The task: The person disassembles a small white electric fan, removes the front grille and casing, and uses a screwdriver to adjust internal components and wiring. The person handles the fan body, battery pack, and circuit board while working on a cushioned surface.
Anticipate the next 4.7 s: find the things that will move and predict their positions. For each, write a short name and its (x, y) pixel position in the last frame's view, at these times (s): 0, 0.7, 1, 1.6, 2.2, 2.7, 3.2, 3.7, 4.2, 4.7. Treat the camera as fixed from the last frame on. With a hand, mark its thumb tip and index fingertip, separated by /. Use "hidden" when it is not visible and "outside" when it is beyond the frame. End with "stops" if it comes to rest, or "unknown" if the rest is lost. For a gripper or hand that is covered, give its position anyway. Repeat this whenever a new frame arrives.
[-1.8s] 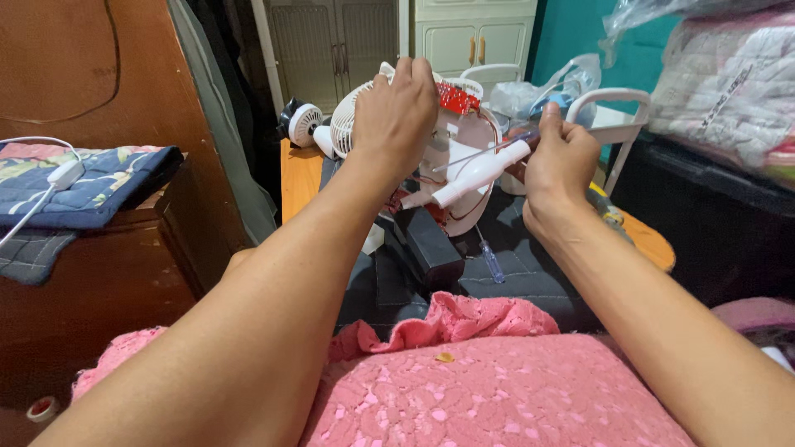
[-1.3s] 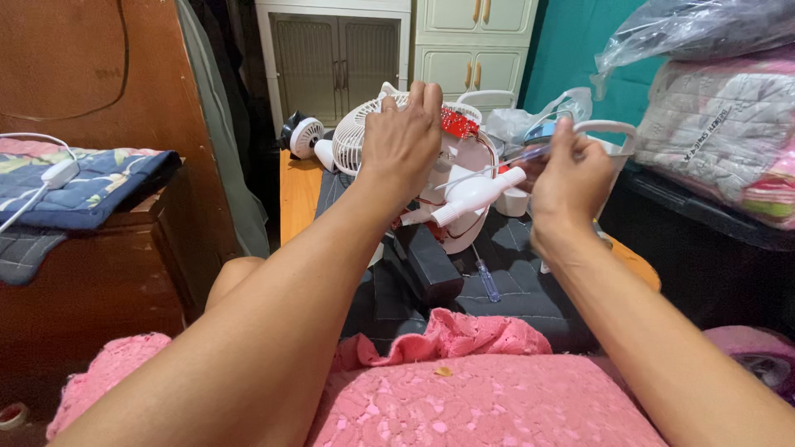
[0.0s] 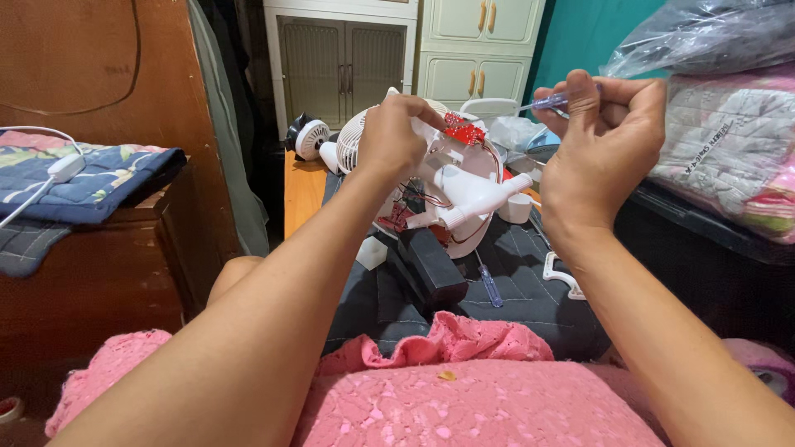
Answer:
screwdriver with clear purple handle: (528, 107) (513, 113) (511, 115) (509, 109) (506, 96) (498, 91) (492, 84) stops
right hand: (578, 67)/(593, 92) (552, 77)/(571, 99) (549, 77)/(568, 99) (548, 71)/(571, 99) (535, 58)/(555, 67) (532, 59)/(541, 39) (525, 50)/(553, 48) (533, 52)/(545, 55) (531, 51)/(548, 52) (523, 47)/(543, 60)

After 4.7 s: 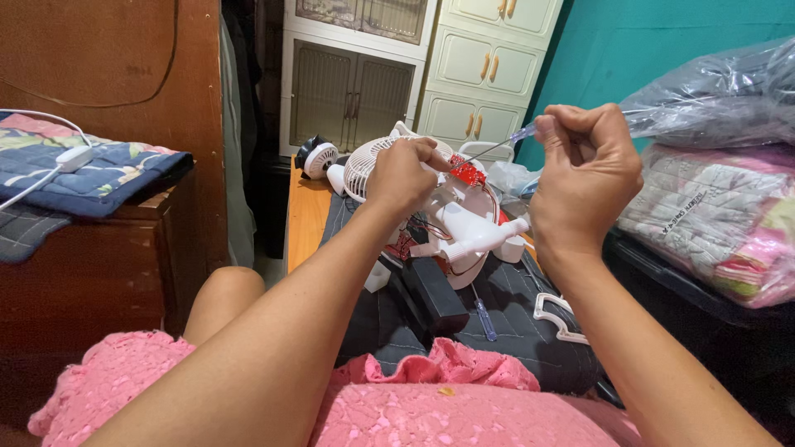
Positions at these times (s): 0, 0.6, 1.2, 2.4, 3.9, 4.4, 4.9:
right hand: (541, 113)/(558, 126) (544, 121)/(572, 132) (539, 114)/(567, 129) (540, 124)/(562, 138) (561, 130)/(573, 128) (556, 117)/(573, 126) (553, 115)/(576, 130)

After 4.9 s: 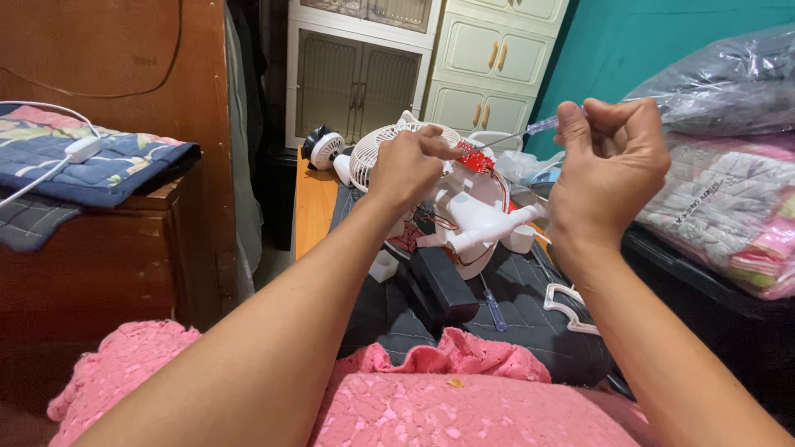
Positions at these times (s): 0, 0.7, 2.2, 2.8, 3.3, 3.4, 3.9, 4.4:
screwdriver with clear purple handle: (525, 132) (526, 130) (525, 131) (531, 175) (535, 203) (513, 215) (502, 233) hidden
left hand: (433, 163)/(458, 146) (430, 163)/(454, 153) (430, 166)/(459, 153) (431, 166)/(458, 153) (432, 168)/(461, 151) (432, 167)/(455, 152) (423, 164)/(442, 140) (400, 182)/(427, 140)
right hand: (564, 100)/(589, 115) (573, 113)/(591, 112) (565, 104)/(574, 98) (525, 137)/(526, 133) (597, 136)/(582, 140) (576, 142)/(562, 147) (554, 155)/(538, 160) (481, 165)/(493, 161)

